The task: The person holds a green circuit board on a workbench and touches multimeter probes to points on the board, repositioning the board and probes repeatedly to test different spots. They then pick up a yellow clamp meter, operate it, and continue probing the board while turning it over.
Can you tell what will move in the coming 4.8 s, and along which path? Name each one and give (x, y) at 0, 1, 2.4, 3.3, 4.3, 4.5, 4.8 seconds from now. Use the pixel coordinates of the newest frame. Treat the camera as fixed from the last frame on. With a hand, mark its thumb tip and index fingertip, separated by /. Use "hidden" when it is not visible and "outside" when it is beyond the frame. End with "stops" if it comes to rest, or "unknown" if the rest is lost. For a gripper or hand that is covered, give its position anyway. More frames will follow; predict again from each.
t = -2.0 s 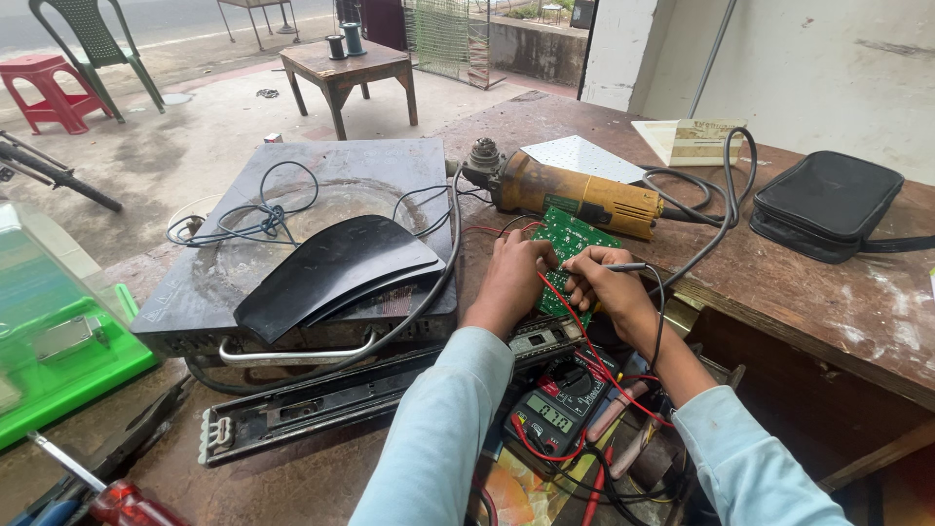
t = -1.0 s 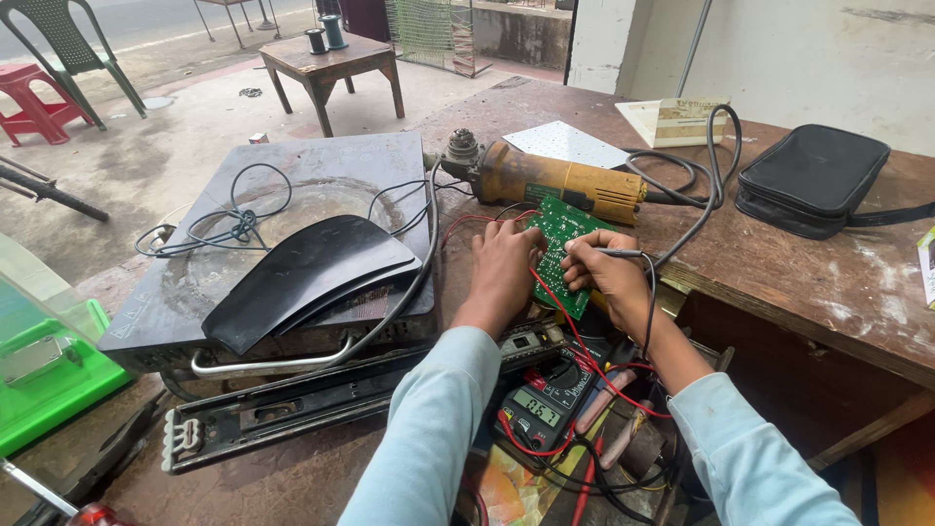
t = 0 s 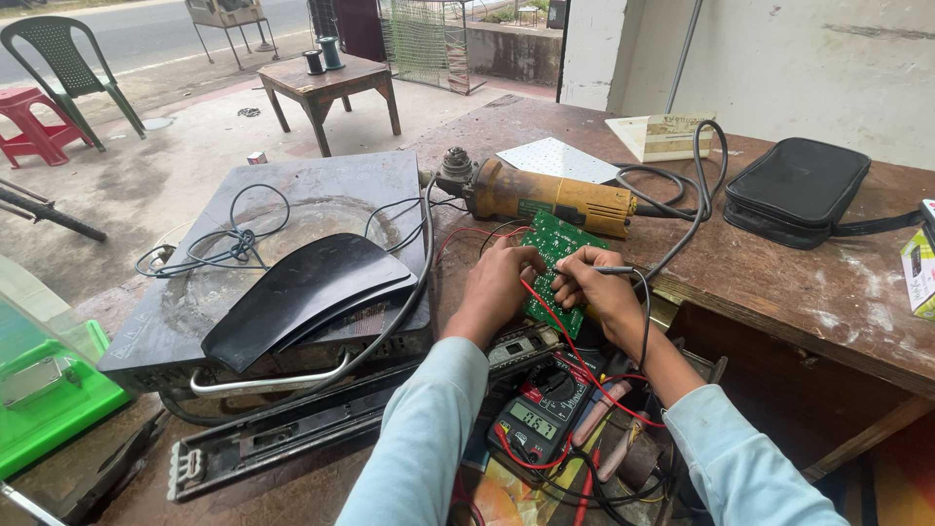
black test probe: (603, 270) (608, 271) (631, 265) (617, 267) stops
left hand: (531, 275)/(539, 271) (539, 275)/(543, 272) (537, 261)/(547, 258) (537, 267)/(525, 248) (539, 263)/(523, 261) stops
right hand: (562, 262)/(561, 270) (567, 262)/(566, 271) (590, 250)/(586, 256) (575, 256)/(570, 265) stops

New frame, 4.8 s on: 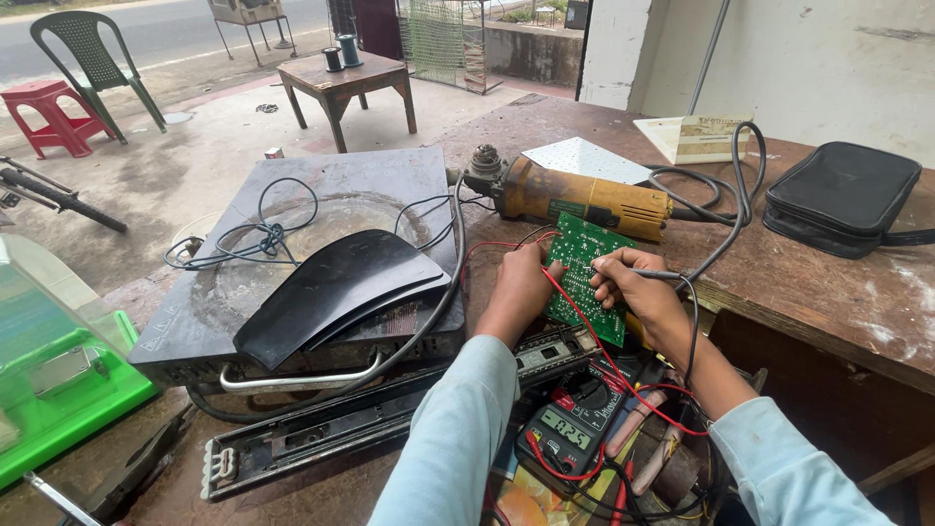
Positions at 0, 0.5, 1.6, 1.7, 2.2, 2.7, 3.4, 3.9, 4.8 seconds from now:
left hand: (562, 265)/(545, 259) (561, 264)/(545, 259) (563, 265)/(543, 265) (563, 265)/(543, 265) (562, 266)/(542, 264) (549, 258)/(539, 257) stops

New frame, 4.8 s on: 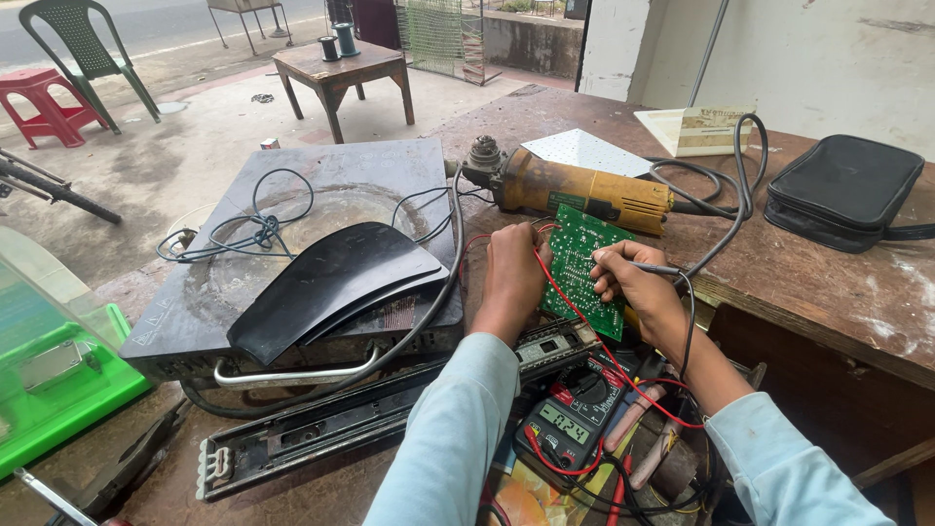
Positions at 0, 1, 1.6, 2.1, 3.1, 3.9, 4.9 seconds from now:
left hand: (547, 245)/(536, 244) (548, 249)/(537, 249) (549, 249)/(539, 249) (547, 250)/(537, 247) (548, 251)/(538, 248) (552, 245)/(542, 245) (558, 242)/(555, 235)

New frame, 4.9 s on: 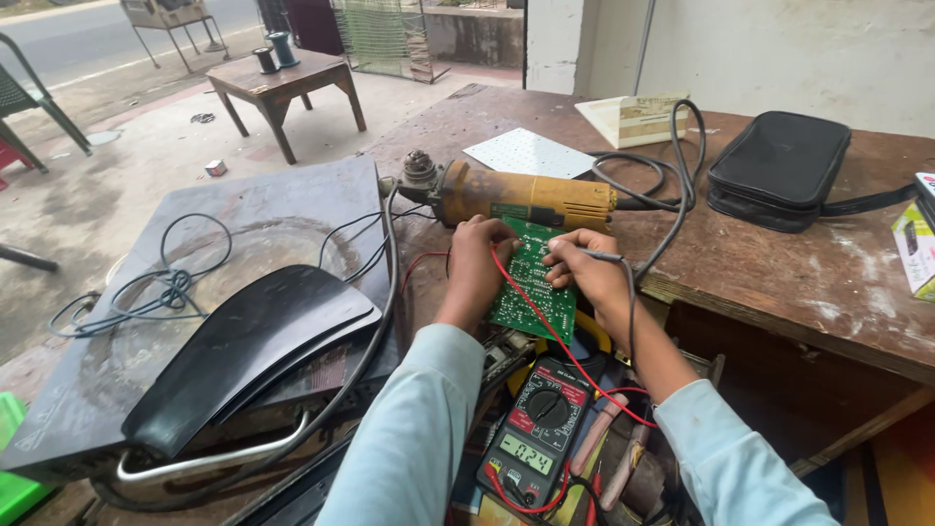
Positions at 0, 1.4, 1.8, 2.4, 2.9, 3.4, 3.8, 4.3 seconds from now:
red test probe: (494, 253) (511, 257) (510, 256) (518, 259) (521, 263) (506, 264) stops
left hand: (516, 245)/(512, 238) (523, 250)/(522, 244) (523, 253)/(529, 247) (526, 255)/(532, 246) (528, 254)/(533, 247) (518, 256)/(522, 249) stops

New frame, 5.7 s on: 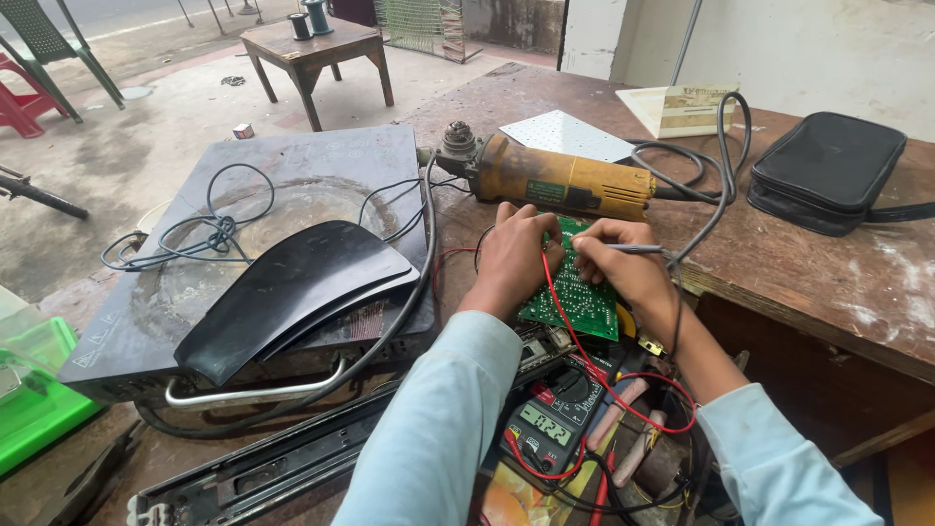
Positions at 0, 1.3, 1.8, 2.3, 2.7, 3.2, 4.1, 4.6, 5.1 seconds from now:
green circuit board: (571, 278) (567, 280) (567, 277) (536, 251) (533, 248) (524, 242) (543, 247) stops
yellow and black clamp meter: (571, 389) (571, 389) (571, 389) (571, 389) (571, 389) (564, 384) (658, 274) (731, 198) (728, 204)
red test probe: (544, 256) (544, 255) (541, 255) (519, 243) (517, 237) (535, 248) hidden hidden hidden
black test probe: (625, 247) (628, 252) (619, 256) (619, 268) hidden hidden hidden hidden hidden
left hand: (556, 251)/(553, 241) (557, 251)/(552, 247) (556, 256)/(560, 244) (504, 242)/(517, 223) (513, 228)/(503, 214) (574, 262)/(528, 209) (588, 244)/(562, 223) (525, 187)/(511, 200) (510, 162)/(533, 180)
right hand: (576, 240)/(572, 249) (581, 242)/(578, 259) (576, 243)/(571, 252) (618, 256)/(599, 228) (622, 284)/(625, 274) (600, 303)/(609, 292) (701, 169)/(701, 163) (899, 95)/outside (841, 85)/(860, 112)

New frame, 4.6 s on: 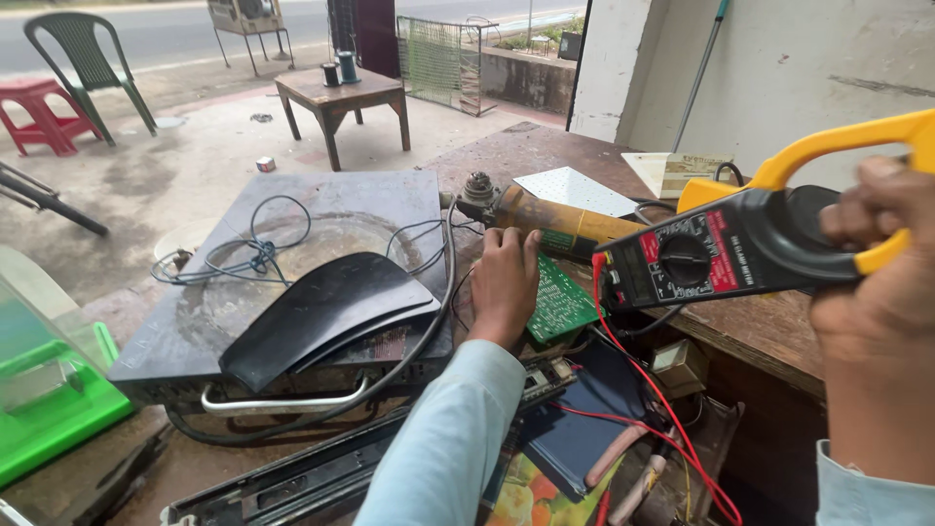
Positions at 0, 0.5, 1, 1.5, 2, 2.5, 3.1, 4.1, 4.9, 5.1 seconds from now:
green circuit board: (546, 297) (550, 293) (534, 262) (520, 258) (513, 261) (500, 259) (472, 266) (477, 280) (490, 281) (490, 281)
yellow and black clamp meter: (716, 251) (690, 254) (618, 275) (610, 281) (612, 297) (585, 299) (560, 306) (590, 272) (630, 256) (623, 258)
left hand: (535, 233)/(521, 245) (523, 209)/(542, 228) (528, 250)/(510, 240) (513, 271)/(516, 255) (521, 271)/(509, 263) (533, 294)/(502, 236) (533, 273)/(512, 232) (540, 278)/(523, 260) (610, 274)/(600, 264) (612, 294)/(589, 291)
right hand: (871, 176)/(908, 212) (821, 164)/(838, 188) (688, 162)/(676, 174) (654, 178)/(652, 166) (722, 270)/(630, 160) (612, 300)/(556, 229) (575, 366)/(523, 280) (577, 257)/(564, 224) (666, 218)/(634, 193) (675, 216)/(630, 206)

